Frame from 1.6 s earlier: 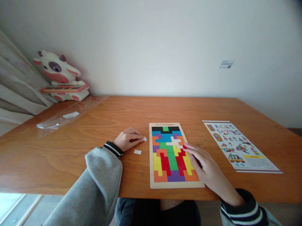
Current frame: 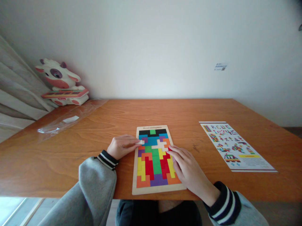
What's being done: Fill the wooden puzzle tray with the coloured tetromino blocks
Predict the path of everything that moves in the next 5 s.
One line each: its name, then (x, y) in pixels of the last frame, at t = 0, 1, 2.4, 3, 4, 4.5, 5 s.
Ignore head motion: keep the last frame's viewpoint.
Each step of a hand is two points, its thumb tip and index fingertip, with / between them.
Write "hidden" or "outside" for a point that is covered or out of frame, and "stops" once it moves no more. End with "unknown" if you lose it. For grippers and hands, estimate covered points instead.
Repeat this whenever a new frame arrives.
small white rectangular block: (142, 143) (157, 136) (155, 139) (155, 138) (162, 148) stops
left hand: (140, 146)/(142, 143) (157, 134)/(158, 135) (157, 142)/(158, 140) stops
right hand: (176, 160)/(166, 153) (155, 137)/(151, 129) (158, 138)/(157, 135) (159, 141)/(158, 138) (164, 150)/(165, 148) (166, 151)/(165, 149) (162, 146)/(164, 145)

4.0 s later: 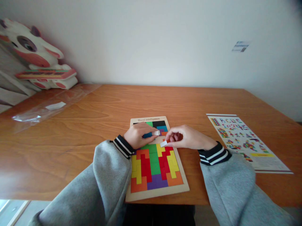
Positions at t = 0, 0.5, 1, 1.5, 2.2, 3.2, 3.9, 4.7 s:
small white rectangular block: (157, 133) (157, 133) (157, 133) (156, 133) (158, 131) (152, 142) stops
left hand: (157, 136)/(159, 133) (158, 136)/(159, 134) (158, 136)/(158, 133) (158, 135)/(158, 132) (158, 135)/(160, 130) (156, 129)/(155, 125) (157, 131)/(156, 126) (158, 134)/(159, 129)
right hand: (166, 146)/(167, 143) (168, 147)/(166, 144) (163, 141)/(165, 139) (162, 136)/(164, 135) (161, 134)/(160, 131) (156, 145)/(155, 140) (160, 131)/(160, 130) (160, 133)/(159, 130)

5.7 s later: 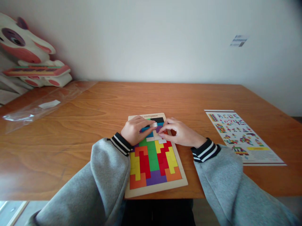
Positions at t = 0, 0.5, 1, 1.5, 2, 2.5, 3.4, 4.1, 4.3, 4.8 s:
left hand: (156, 128)/(155, 125) (156, 132)/(157, 126) (155, 128)/(154, 124) (154, 126)/(153, 123) (155, 128)/(154, 125) (156, 131)/(154, 129) (158, 132)/(158, 128) (155, 129)/(158, 127) (154, 129)/(158, 126) (148, 122)/(151, 120)
right hand: (160, 136)/(159, 135) (159, 132)/(158, 128) (161, 129)/(161, 126) (155, 138)/(157, 136) (158, 137)/(159, 132) (157, 138)/(159, 136) (157, 130)/(157, 126) (159, 133)/(160, 133) (159, 132)/(159, 130) (156, 131)/(160, 128)

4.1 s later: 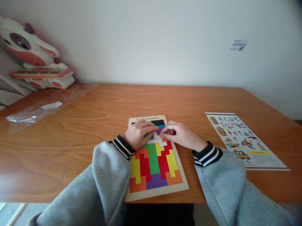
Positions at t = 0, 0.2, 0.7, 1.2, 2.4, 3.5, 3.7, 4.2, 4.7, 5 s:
wooden puzzle tray: (153, 154) (153, 154) (153, 154) (153, 154) (153, 154) (148, 134) (144, 132) (93, 122) (115, 137) (156, 151)
set of coloured puzzle blocks: (153, 154) (153, 154) (153, 154) (153, 154) (153, 154) (148, 135) (145, 132) (96, 123) (121, 137) (159, 151)
left hand: (155, 131)/(159, 130) (155, 131)/(158, 128) (149, 124)/(151, 122) (139, 134)/(143, 130) (134, 159)/(128, 142) (156, 169)/(160, 150) (157, 161)/(155, 141) (107, 145)/(107, 133) (139, 177)/(133, 150) (169, 209)/(166, 171)
right hand: (160, 135)/(160, 136) (159, 134)/(160, 132) (156, 133)/(161, 130) (161, 152)/(154, 144) (165, 160)/(176, 141) (170, 165)/(169, 147) (171, 163)/(174, 145) unknown

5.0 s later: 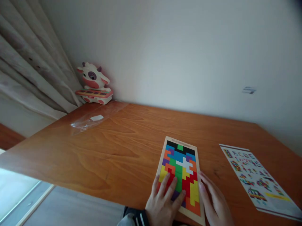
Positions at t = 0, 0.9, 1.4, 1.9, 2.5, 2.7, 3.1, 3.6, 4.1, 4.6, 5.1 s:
wooden puzzle tray: (179, 171) (219, 170) (183, 155) (173, 153) (157, 144) (158, 145) (168, 142) (211, 163) (190, 161) (190, 155) (183, 152)
set of coloured puzzle blocks: (179, 171) (217, 170) hidden hidden (178, 143) (178, 143) (178, 143) (163, 149) (156, 147) (150, 146) (148, 144)
left hand: outside/(185, 191) (211, 211)/(199, 178) (147, 164)/(145, 158) (159, 177)/(161, 164) (148, 162)/(144, 151) (152, 168)/(144, 151) (158, 171)/(153, 151) (176, 180)/(176, 163) (163, 176)/(153, 152) (154, 168)/(145, 151) (150, 167)/(143, 151)
right hand: (199, 187)/(198, 174) (235, 195)/(224, 179) (162, 185)/(170, 157) (177, 176)/(181, 164) (163, 167)/(166, 155) (163, 167)/(166, 155) (179, 167)/(181, 156) (238, 193)/(242, 183) (210, 188)/(211, 177) (208, 179)/(210, 171) (206, 174)/(207, 168)

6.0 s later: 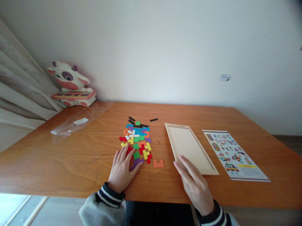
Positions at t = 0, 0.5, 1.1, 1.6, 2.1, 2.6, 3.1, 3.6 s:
wooden puzzle tray: (187, 147) (180, 147) (176, 147) stops
left hand: (140, 162)/(134, 150) (140, 162)/(134, 150) (140, 162)/(135, 150) (140, 162)/(136, 150) (139, 162)/(140, 152) (138, 161)/(140, 153) (139, 161)/(141, 151) (138, 159)/(141, 148)
right hand: (184, 173)/(175, 163) (172, 173)/(157, 163) (164, 171)/(159, 165) (154, 177)/(151, 167) (151, 170)/(146, 162) (150, 172)/(145, 162) (147, 175)/(147, 159) (147, 175)/(146, 160)

